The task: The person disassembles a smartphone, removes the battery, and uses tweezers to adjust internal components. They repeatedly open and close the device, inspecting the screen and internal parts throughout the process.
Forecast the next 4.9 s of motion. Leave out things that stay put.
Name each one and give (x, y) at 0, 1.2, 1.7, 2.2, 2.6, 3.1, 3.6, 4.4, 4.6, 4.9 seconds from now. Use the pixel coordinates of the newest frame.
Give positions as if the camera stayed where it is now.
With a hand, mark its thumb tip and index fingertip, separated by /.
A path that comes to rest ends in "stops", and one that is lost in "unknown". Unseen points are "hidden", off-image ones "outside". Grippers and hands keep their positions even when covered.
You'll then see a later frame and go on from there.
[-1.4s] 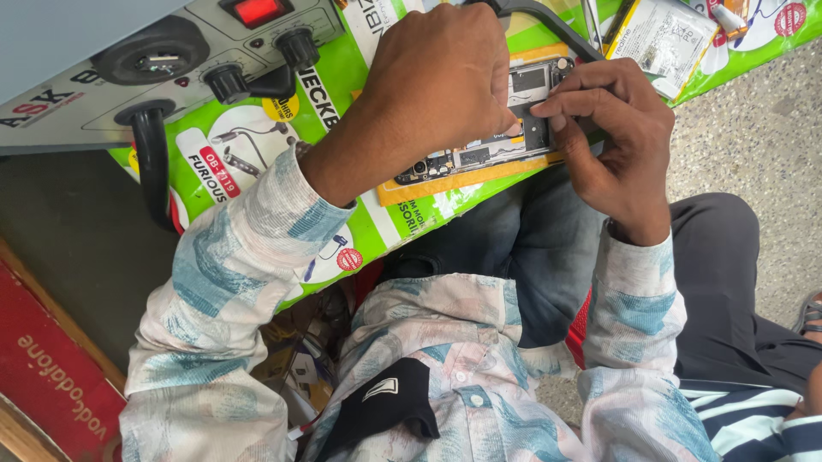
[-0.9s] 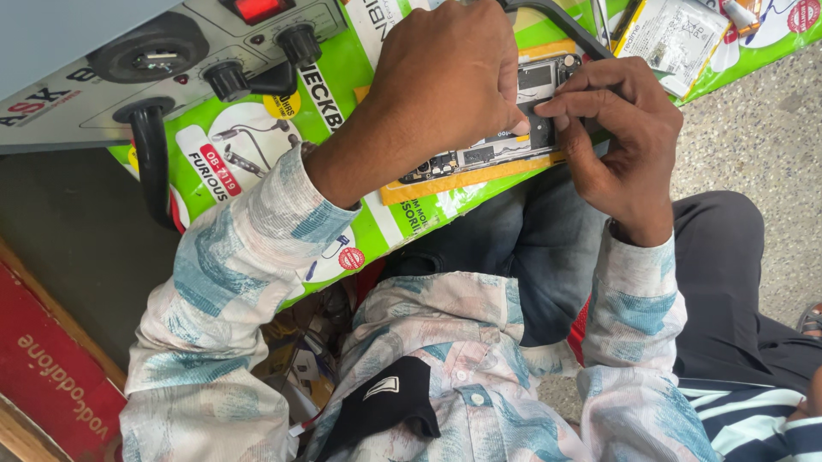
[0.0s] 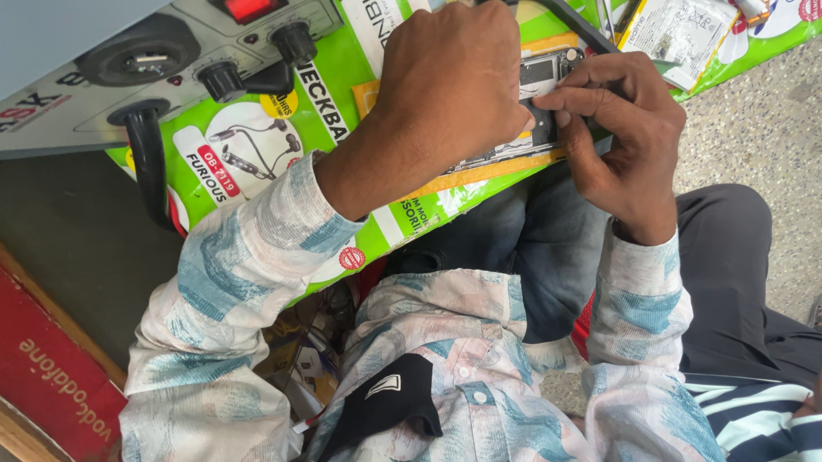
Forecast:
opened black smartphone: (506, 122) (481, 112) (478, 113) (474, 118) (477, 117) (486, 112) (483, 109) (479, 108) (480, 113) (484, 115)
left hand: (525, 112)/(492, 64) (412, 103)/(418, 63) (418, 105)/(424, 61) (434, 102)/(440, 52) (434, 98)/(440, 54) (428, 93)/(440, 53) (433, 94)/(440, 49) (460, 126)/(440, 54) (459, 124)/(447, 53) (442, 129)/(434, 66)
right hand: (570, 115)/(549, 98) (557, 132)/(529, 117) (538, 152)/(495, 138) (515, 150)/(470, 146) (515, 152)/(472, 147) (579, 122)/(535, 121) (552, 117)/(500, 123) (544, 131)/(463, 133) (613, 107)/(567, 80) (711, 80)/(741, 19)

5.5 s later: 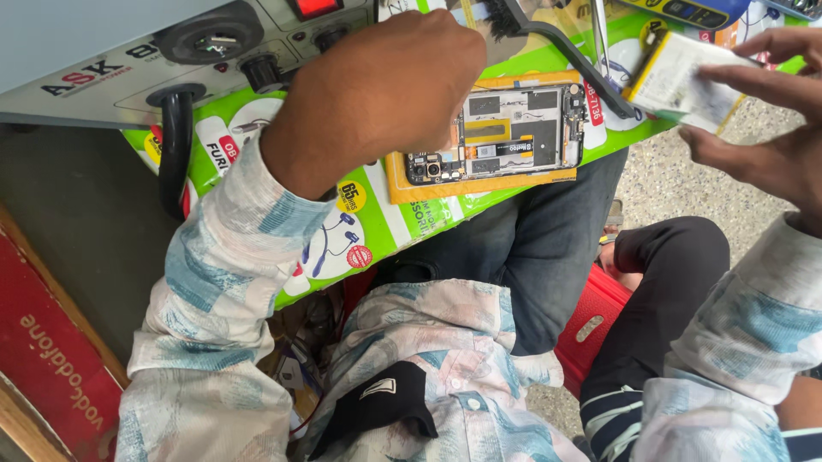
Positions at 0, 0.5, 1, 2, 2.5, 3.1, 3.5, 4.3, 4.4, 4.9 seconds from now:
opened black smartphone: (493, 133) (483, 133) (485, 135) (491, 130) (493, 130) (491, 129) (494, 131) (454, 155) (462, 146) (492, 133)
white phone battery with yellow edges: (691, 82) (543, 132) (499, 129) (508, 125) (513, 126) (507, 126) (502, 132) (462, 147) (457, 149) (496, 122)
left hand: (438, 122)/(452, 75) (437, 100)/(450, 73) (450, 91)/(460, 70) (456, 91)/(458, 75) (453, 104)/(460, 74) (454, 87)/(465, 64) (463, 87)/(467, 71) (458, 90)/(457, 65) (448, 104)/(448, 65) (456, 88)/(461, 72)
right hand: (699, 144)/(722, 84) (577, 185)/(577, 140) (547, 181)/(526, 148) (559, 171)/(521, 145) (558, 165)/(516, 145) (551, 159)/(521, 129) (558, 142)/(487, 110) (490, 152)/(516, 141) (493, 142)/(495, 131) (523, 181)/(473, 163)

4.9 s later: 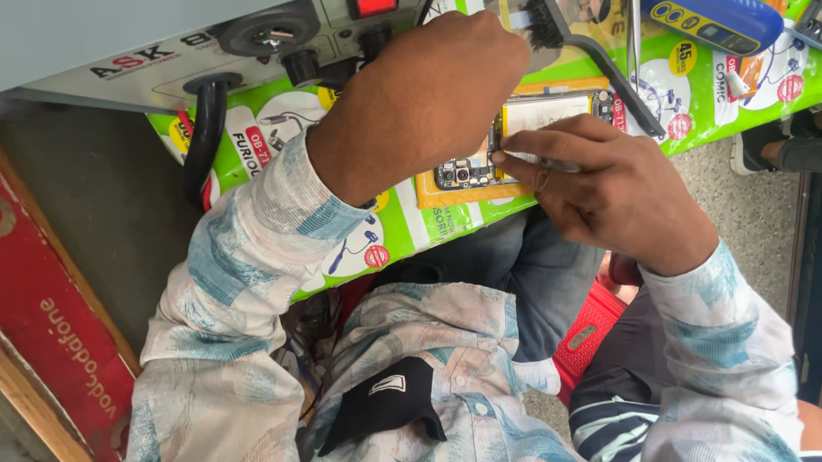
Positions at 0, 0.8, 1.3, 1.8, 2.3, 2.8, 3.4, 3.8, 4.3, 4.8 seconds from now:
opened black smartphone: (520, 139) (519, 135) (520, 137) (519, 133) (520, 136) (519, 143) (522, 152) (526, 142) (635, 78) (700, 93)
white phone battery with yellow edges: (547, 128) (545, 124) (547, 128) (547, 123) (543, 132) (542, 140) (549, 155) (555, 157) (640, 124) (691, 151)
flat orange box: (510, 144) (510, 144) (510, 144) (510, 144) (510, 144) (510, 144) (514, 154) (519, 145) (728, 41) (728, 41)
left hand: (487, 90)/(496, 75) (487, 93)/(495, 68) (484, 95)/(499, 66) (483, 93)/(498, 64) (484, 103)/(500, 75) (457, 111)/(505, 19) (465, 145)/(499, 47) (486, 130)/(499, 47) outside (781, 57)/(793, 29)
right hand: (547, 188)/(500, 167) (538, 186)/(503, 167) (528, 183)/(496, 167) (532, 181)/(497, 152) (537, 165)/(533, 154) (549, 158)/(557, 66) (549, 178)/(554, 82) (552, 184)/(577, 81) (630, 141)/(662, 73) (724, 157)/(756, 122)

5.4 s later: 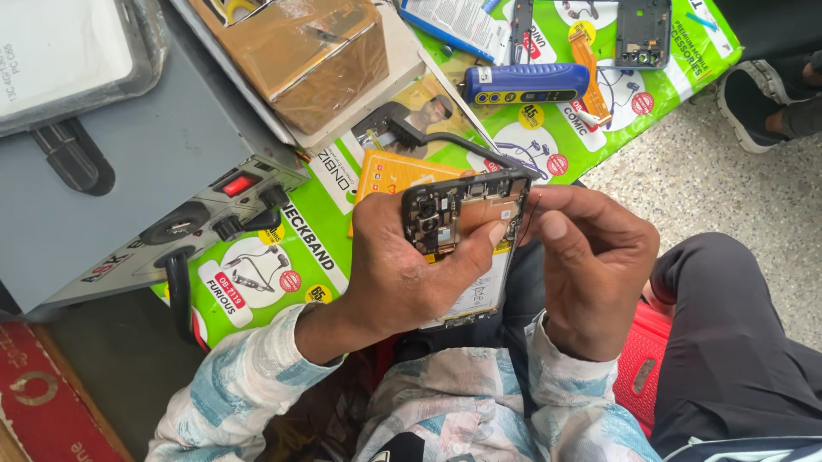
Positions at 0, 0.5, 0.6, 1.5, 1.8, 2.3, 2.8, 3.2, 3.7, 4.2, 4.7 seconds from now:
opened black smartphone: (465, 244) (463, 230) (466, 219) (485, 248) (491, 253) (496, 255) (472, 214) (455, 234) (452, 244) (454, 257) (451, 246)
white phone battery with yellow edges: (473, 290) (478, 278) hidden hidden hidden hidden hidden (449, 273) (443, 281) (438, 293) (436, 278)
left hand: (496, 233)/(506, 203) (491, 231)/(505, 197) (493, 229)/(503, 195) (502, 254)/(513, 211) (501, 252)/(519, 209) (499, 257)/(516, 214) (497, 230)/(497, 203) (489, 212)/(498, 181) (467, 206)/(489, 175) (469, 209)/(500, 174) (466, 192)/(491, 137)
right hand: (553, 219)/(544, 200) (525, 214)/(535, 204) (519, 216)/(533, 207) (527, 244)/(549, 233) (530, 253)/(547, 230) (535, 248)/(540, 221) (542, 218)/(539, 195) (523, 214)/(530, 181) (520, 237)/(524, 217) (516, 254)/(525, 237) (503, 237)/(517, 215)

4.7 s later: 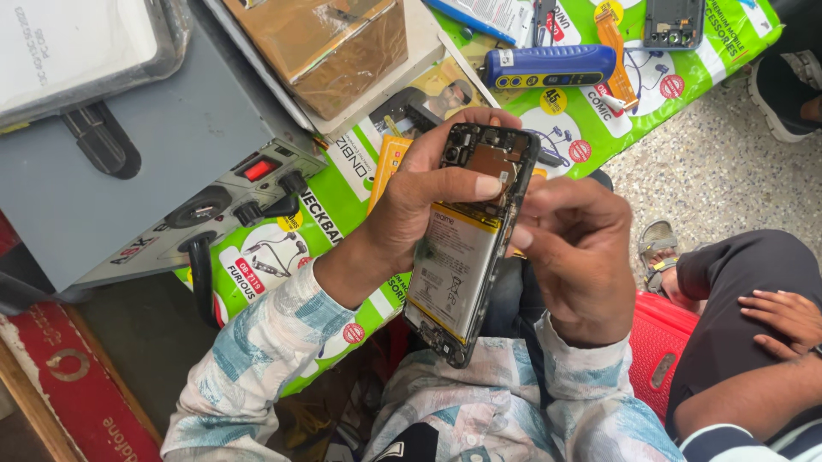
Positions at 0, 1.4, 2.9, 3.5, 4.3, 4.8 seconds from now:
opened black smartphone: (467, 240) (487, 190) (433, 170) (418, 152) (455, 186) (463, 198)
white phone battery with yellow edges: (452, 272) (469, 229) (445, 207) (437, 192) (460, 226) (457, 240)
left hand: (482, 184)/(510, 127) (510, 196)/(484, 151) (453, 130)/(412, 96) (431, 109)/(384, 77) (481, 161)/(451, 115) (501, 175)/(474, 132)
right hand: (521, 231)/(536, 208) (534, 188)/(537, 169) (499, 198)/(497, 173) (493, 193)/(494, 185) (505, 186)/(521, 138) (516, 180)/(522, 159)

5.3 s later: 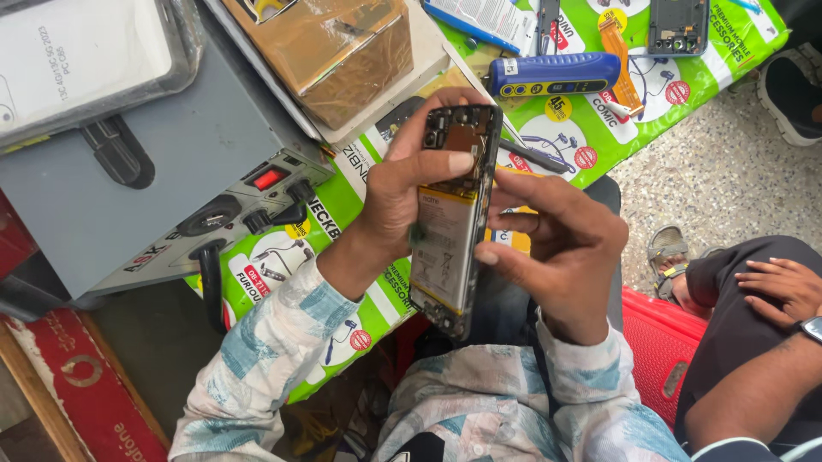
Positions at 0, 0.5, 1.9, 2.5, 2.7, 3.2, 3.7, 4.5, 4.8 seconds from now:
opened black smartphone: (453, 216) (459, 236) (456, 218) (453, 188) (451, 186) (438, 163) (458, 208) (444, 199) (439, 198)
white phone battery with yellow edges: (444, 249) (444, 264) (446, 247) (457, 221) (457, 217) (457, 194) (479, 239) hidden hidden
left hand: (455, 160)/(480, 102) (462, 173)/(501, 126) (460, 154)/(476, 110) (459, 132)/(444, 106) (460, 135)/(438, 101) (446, 115)/(412, 86) (410, 167)/(454, 71) (478, 143)/(431, 123) (488, 151)/(436, 116)
right hand: (482, 245)/(506, 173) (474, 265)/(515, 194) (482, 243)/(518, 173) (496, 197)/(506, 160) (496, 192)/(507, 174) (482, 212)/(519, 114) (504, 245)/(489, 146) (484, 193)/(472, 178) (486, 201)/(471, 188)

